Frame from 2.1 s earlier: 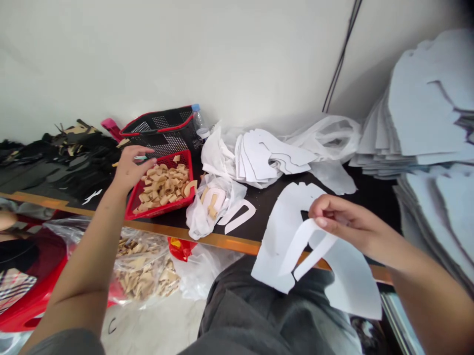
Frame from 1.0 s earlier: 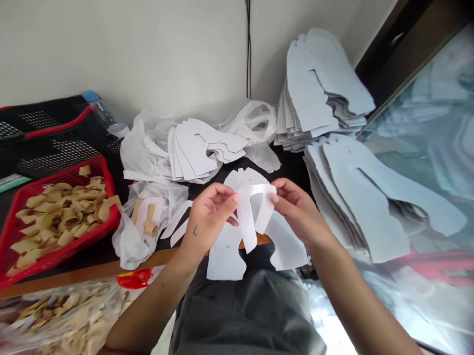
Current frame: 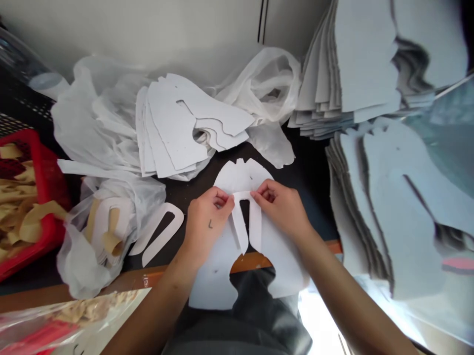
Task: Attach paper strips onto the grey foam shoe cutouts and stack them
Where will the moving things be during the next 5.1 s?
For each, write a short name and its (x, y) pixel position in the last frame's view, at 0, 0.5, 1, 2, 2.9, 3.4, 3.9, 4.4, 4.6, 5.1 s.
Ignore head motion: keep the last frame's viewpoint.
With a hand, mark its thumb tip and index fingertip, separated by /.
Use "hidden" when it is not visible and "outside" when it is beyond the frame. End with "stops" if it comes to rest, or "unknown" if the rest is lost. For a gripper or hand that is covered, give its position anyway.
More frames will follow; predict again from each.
white U-shaped paper strip: (243, 195) (244, 195) (244, 196) (240, 197) (236, 205) (235, 207) (235, 205) (236, 205) (235, 206) (234, 211)
grey foam shoe cutout: (245, 184) (245, 184) (245, 184) (245, 184) (251, 205) (248, 210) (249, 210) stops
left hand: (234, 196)/(230, 206) (235, 197)/(232, 205) (235, 197)/(231, 205) (233, 198)/(230, 206) (225, 204)/(224, 197) (224, 255)/(234, 217) (226, 254)/(235, 216) (226, 255)/(236, 216) (225, 254)/(235, 218) (224, 255)/(241, 239)
right hand: (253, 194)/(259, 201) (254, 195)/(260, 202) (254, 196)/(262, 203) (252, 215)/(239, 197) (258, 249)/(250, 248) (256, 257)/(246, 256) (254, 257)/(245, 258) (255, 258)/(243, 257) (256, 265)/(243, 259) (269, 264)/(267, 241)

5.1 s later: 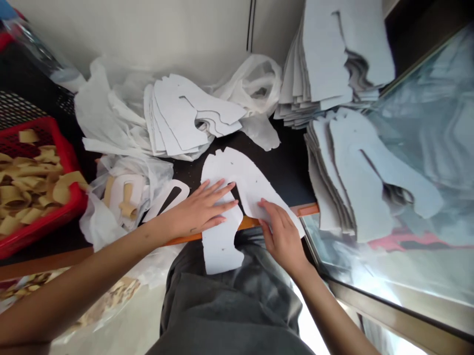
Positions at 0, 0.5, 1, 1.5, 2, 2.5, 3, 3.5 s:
white U-shaped paper strip: (232, 179) (218, 194) (220, 197) (240, 201) (241, 200) (248, 207) (253, 206) (258, 205)
grey foam shoe cutout: (246, 184) (227, 208) (228, 209) (232, 189) (231, 184) (233, 186) (238, 186) (239, 185)
left hand: (225, 216)/(239, 204) (248, 192)/(246, 196) (246, 189)/(243, 190) (230, 216)/(244, 192) (229, 216)/(241, 192) (240, 226)/(253, 199) stops
right hand: (262, 220)/(260, 198) (276, 206)/(260, 185) (266, 194)/(261, 196) (257, 201)/(267, 211) (258, 202)/(267, 211) (256, 200)/(268, 211) (259, 202)/(273, 211) (268, 200)/(279, 208)

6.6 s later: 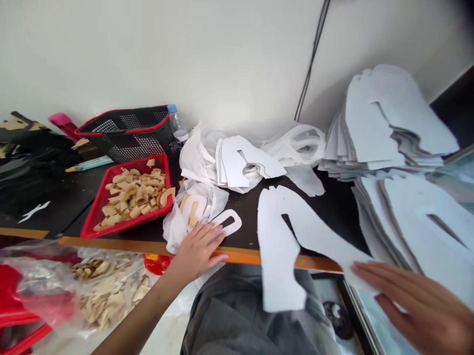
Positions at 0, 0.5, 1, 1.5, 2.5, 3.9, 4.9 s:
grey foam shoe cutout: hidden (294, 216) (295, 205) stops
white U-shaped paper strip: (225, 224) (230, 250) (259, 212) (258, 209) (245, 218) (268, 208) (259, 216)
tan backing paper: hidden hidden hidden (254, 206) (240, 215) hidden hidden
left hand: (226, 253)/(226, 235) (212, 261)/(220, 258) (259, 243)/(262, 241) (254, 226)/(253, 225) (256, 228)/(254, 229) (266, 210)/(261, 214) (262, 225)/(261, 229)

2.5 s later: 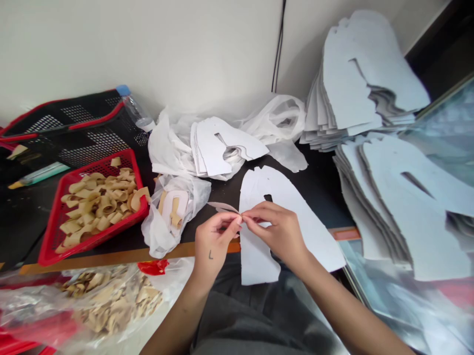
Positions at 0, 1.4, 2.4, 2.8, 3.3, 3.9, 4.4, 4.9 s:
white U-shaped paper strip: (228, 209) (250, 196) (242, 204) (234, 201) (242, 195) (252, 204) (257, 207) (274, 209)
tan backing paper: (222, 207) hidden hidden (244, 208) (236, 210) (225, 213) (208, 222) (69, 184)
left hand: (241, 218)/(240, 218) (247, 199)/(244, 202) (246, 213)/(246, 217) (242, 215)/(244, 217) (248, 197)/(242, 202) (216, 208)/(212, 215) (178, 223)/(179, 225) (83, 194)/(89, 190)
right hand: (246, 218)/(241, 219) (249, 207)/(253, 196) (248, 216)/(240, 210) (253, 203)/(247, 206) (254, 202)/(248, 204) (263, 194)/(261, 200) (273, 198)/(278, 205) (286, 195)/(291, 198)

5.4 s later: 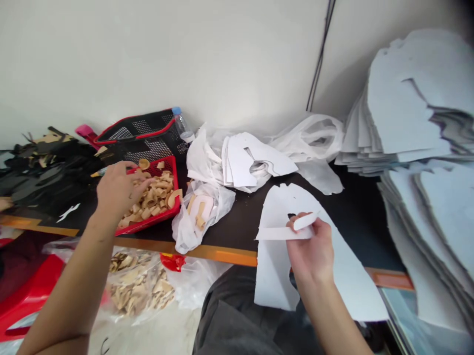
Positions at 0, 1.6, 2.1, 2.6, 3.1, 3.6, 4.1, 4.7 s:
grey foam shoe cutout: (254, 154) (254, 154) (242, 150) (256, 151) stops
white U-shaped paper strip: (293, 229) hidden (279, 236) (293, 224) (297, 212) (307, 213) (295, 206) (292, 208)
left hand: (156, 176)/(146, 182) (262, 209)/(273, 204) (278, 178)/(280, 180) (288, 228)/(282, 217) (284, 213)/(273, 196) (289, 209)/(275, 189) (283, 206)/(275, 197) (283, 206)/(288, 209)
right hand: (310, 214)/(314, 224) (244, 243)/(260, 246) (281, 232)/(280, 240) (315, 220)/(312, 219) (346, 229)/(357, 212) (325, 225)/(325, 224) (306, 205)/(314, 215) (303, 210)/(310, 218)

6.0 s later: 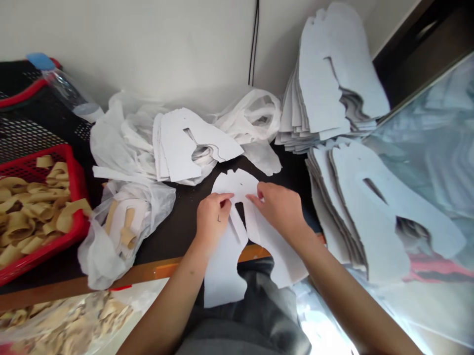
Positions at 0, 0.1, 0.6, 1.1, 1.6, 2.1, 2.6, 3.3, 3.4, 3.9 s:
grey foam shoe cutout: (246, 192) (246, 192) (247, 206) stops
white U-shaped paper strip: (238, 198) (237, 199) (234, 204) (234, 206) stops
left hand: (227, 200)/(234, 194) (227, 199)/(232, 193) (228, 205)/(229, 201) (230, 243)/(231, 212) (230, 241)/(230, 210) (228, 240)/(233, 208) (232, 266)/(237, 227) (233, 266)/(243, 233) stops
right hand: (246, 201)/(258, 203) (240, 222)/(250, 212) (255, 238)/(249, 238) (251, 247)/(244, 244) (249, 248)/(242, 245) (248, 248)/(241, 246) (253, 252)/(246, 250) (249, 254)/(246, 254) (249, 254)/(246, 254) (259, 277)/(256, 274)

